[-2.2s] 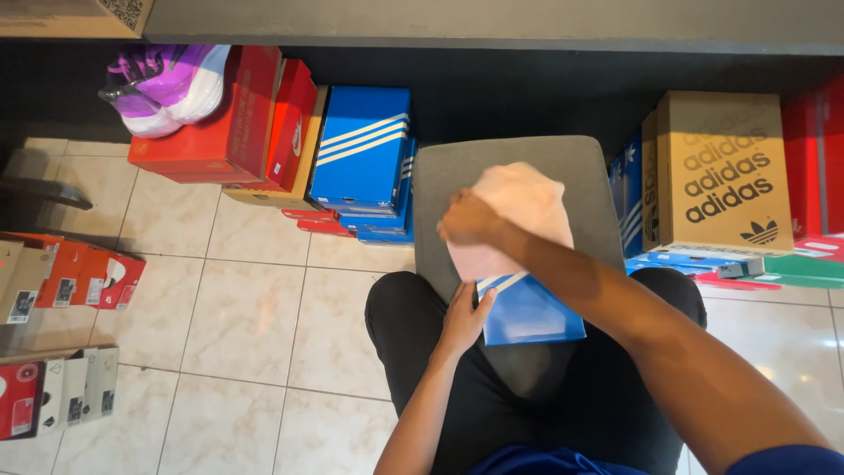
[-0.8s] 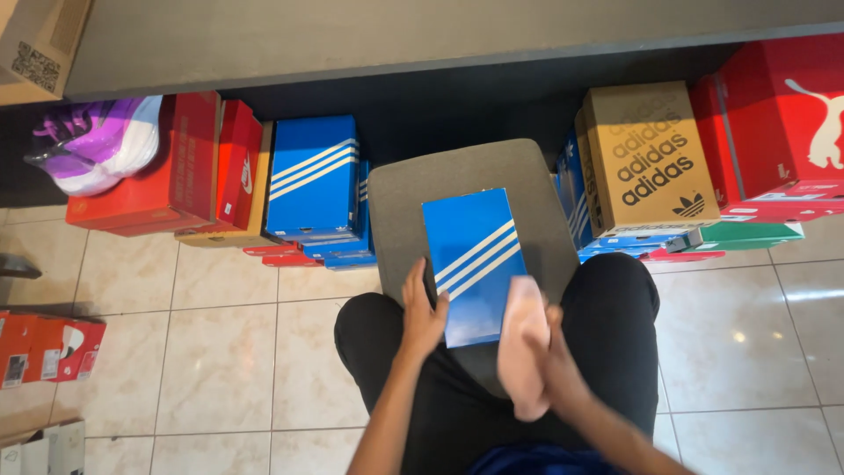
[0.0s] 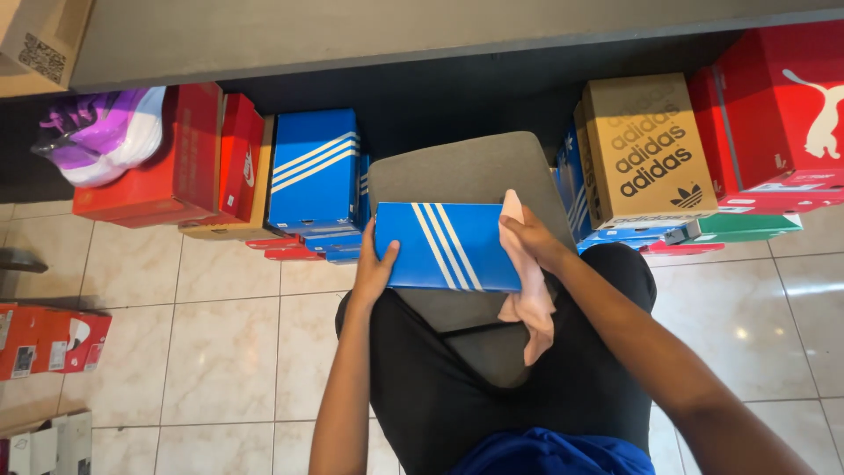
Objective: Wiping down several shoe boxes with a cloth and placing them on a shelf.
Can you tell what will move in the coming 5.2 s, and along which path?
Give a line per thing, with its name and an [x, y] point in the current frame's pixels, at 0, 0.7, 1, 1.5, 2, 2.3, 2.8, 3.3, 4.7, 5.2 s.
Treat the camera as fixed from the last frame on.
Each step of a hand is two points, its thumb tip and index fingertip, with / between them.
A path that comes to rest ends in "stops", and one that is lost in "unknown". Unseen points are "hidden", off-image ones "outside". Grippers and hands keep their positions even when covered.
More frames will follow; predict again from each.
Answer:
pink cloth: [527, 284] [540, 263] [513, 290] [481, 251] [487, 298] [490, 225] [525, 293] [492, 216] [417, 317] [444, 337]
blue shoe box with white stripes: [446, 247] [486, 234] [482, 235] [478, 238] [483, 240] [482, 261] [491, 247] [496, 265] [467, 298] [463, 298]
left hand: [393, 241]/[372, 220] [441, 329]/[459, 321] [422, 276]/[421, 260] [409, 271]/[429, 262] [410, 274]/[434, 267] [414, 277]/[435, 269] [441, 287]/[447, 267] [440, 293]/[447, 268] [384, 338]/[378, 317] [375, 337]/[376, 315]
right hand: [498, 219]/[509, 211] [525, 194]/[545, 197] [509, 289]/[491, 295] [438, 249]/[430, 216] [459, 308]/[455, 268] [448, 236]/[452, 203] [522, 264]/[540, 250] [463, 224]/[455, 199] [394, 304]/[380, 275] [409, 362]/[392, 339]

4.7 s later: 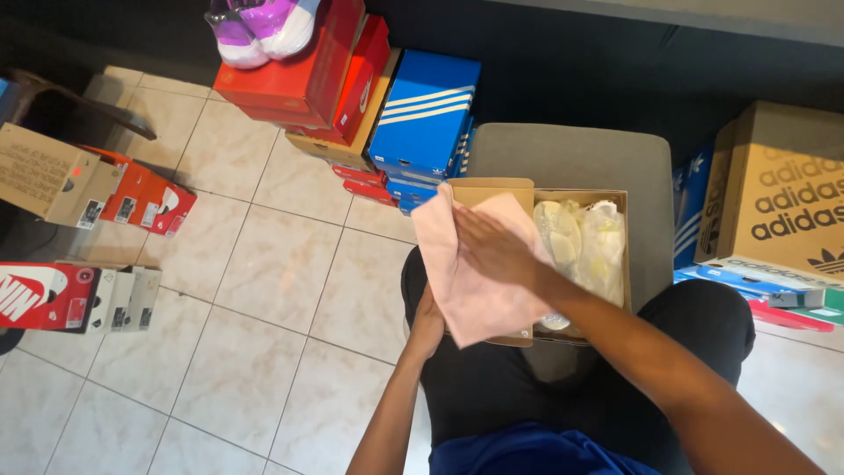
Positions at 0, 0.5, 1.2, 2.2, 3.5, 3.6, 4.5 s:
pink cloth: [480, 270] [507, 298] [505, 225] [516, 269] [546, 199] [546, 200] [642, 237]
blue shoe box with white stripes: [541, 264] [539, 261] [534, 262] [537, 262] [582, 271] [583, 270] [597, 247]
left hand: [445, 283]/[441, 262] [437, 281]/[440, 260] [433, 282]/[441, 262] [436, 282]/[442, 262] [575, 340]/[587, 305] [575, 342]/[583, 303] [583, 311]/[582, 282]
right hand: [460, 253]/[451, 221] [466, 313]/[454, 287] [499, 217]/[494, 210] [491, 301]/[482, 245] [500, 196]/[509, 192] [510, 185]/[527, 191] [629, 293]/[628, 294]

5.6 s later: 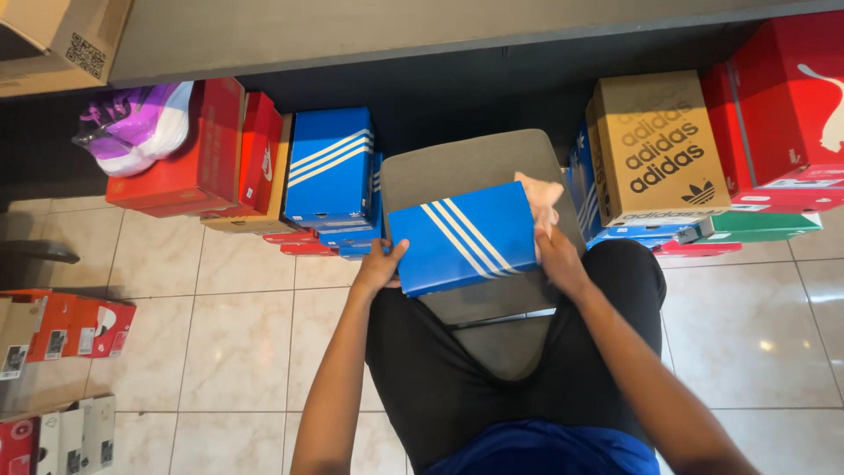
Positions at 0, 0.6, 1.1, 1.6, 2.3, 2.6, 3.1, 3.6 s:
pink cloth: [541, 205] [488, 282] [470, 192] [567, 279] [496, 361] [503, 342] stops
blue shoe box with white stripes: [464, 239] [473, 220] [473, 220] [472, 247] [489, 263] [483, 259] [488, 215] [498, 136]
left hand: [410, 240]/[394, 247] [494, 343]/[497, 338] [493, 341]/[499, 345] [446, 289]/[446, 289] [448, 260]/[442, 232] [438, 289]/[408, 271] unknown
right hand: [528, 227]/[530, 238] [485, 286]/[503, 310] [446, 222]/[446, 207] [521, 221]/[548, 231] [488, 333]/[477, 333] [548, 264]/[552, 258] unknown

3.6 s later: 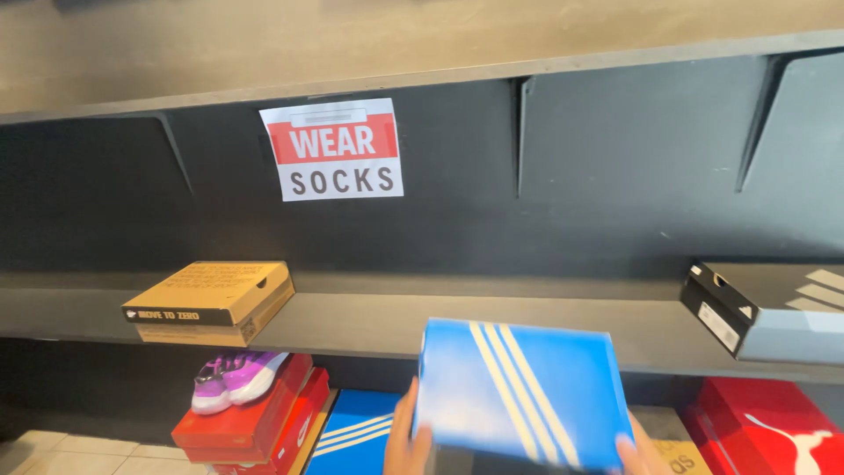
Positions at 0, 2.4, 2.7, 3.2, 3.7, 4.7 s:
blue shoe box with white stripes: [521, 393] [313, 279] stops
brown adidas box lid: [670, 446] [670, 446] [670, 446] [670, 446] [670, 446] [617, 430]
brown shoe box with sneakers: [618, 442] [618, 442] [618, 442] [618, 442] [618, 442] [596, 444]
right hand: [622, 437]/[608, 405] [366, 340]/[376, 307] outside outside outside outside

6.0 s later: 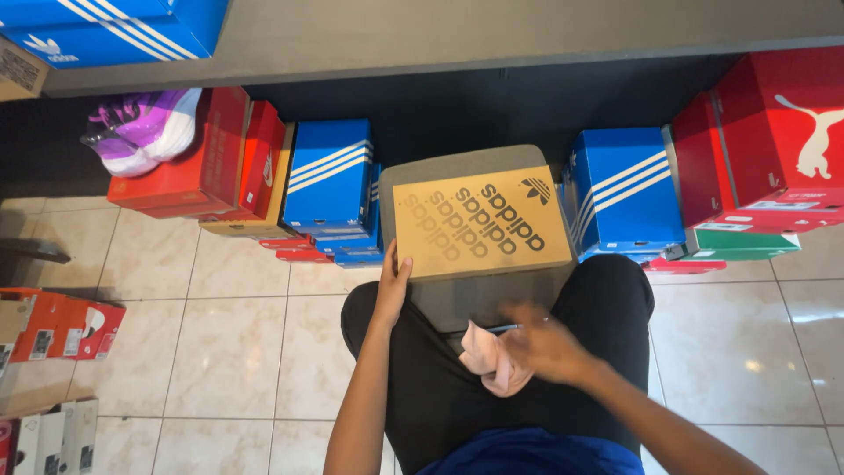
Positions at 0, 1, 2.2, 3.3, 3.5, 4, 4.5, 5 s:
pink cloth: [494, 359] [547, 176] [781, 153] [618, 101] [613, 97] [616, 192] [556, 197] [511, 322]
brown adidas box lid: [481, 222] [474, 225] [628, 238] [545, 13] outside outside stops
brown shoe box with sneakers: [481, 240] outside outside outside outside [483, 180] [467, 200] [456, 242]
left hand: [411, 255]/[397, 239] [404, 254]/[400, 245] [384, 239]/[372, 179] [413, 107]/[413, 99] [411, 82]/[409, 82] [414, 197]/[391, 184] [403, 228]/[398, 210] [406, 192]/[399, 178]
right hand: [504, 350]/[512, 313] [534, 197]/[559, 186] [673, 132]/[708, 81] [653, 99]/[644, 81] [635, 110]/[653, 46] [633, 181]/[645, 173] [543, 158]/[546, 171] [551, 292]/[540, 293]

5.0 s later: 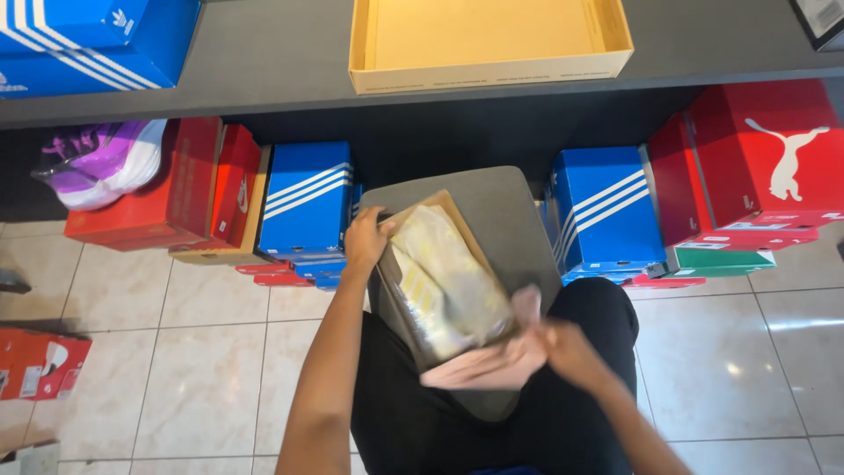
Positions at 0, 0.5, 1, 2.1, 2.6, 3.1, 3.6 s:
pink cloth: [494, 356] [600, 312] [472, 248] [496, 239] [523, 394] [571, 367] [531, 358]
brown shoe box with sneakers: [443, 281] [465, 291] [457, 301] [471, 315] [469, 290] [438, 261] [421, 263]
left hand: [392, 225]/[386, 211] [428, 308]/[398, 284] [413, 320]/[401, 293] [423, 324]/[413, 295] [416, 270]/[430, 244] [512, 277]/[500, 265] [450, 337]/[464, 315]
right hand: [533, 327]/[522, 327] [571, 272]/[566, 276] [479, 221]/[478, 216] [515, 229]/[517, 230] [531, 408]/[535, 401] [579, 374]/[586, 385] [536, 364]/[552, 349]

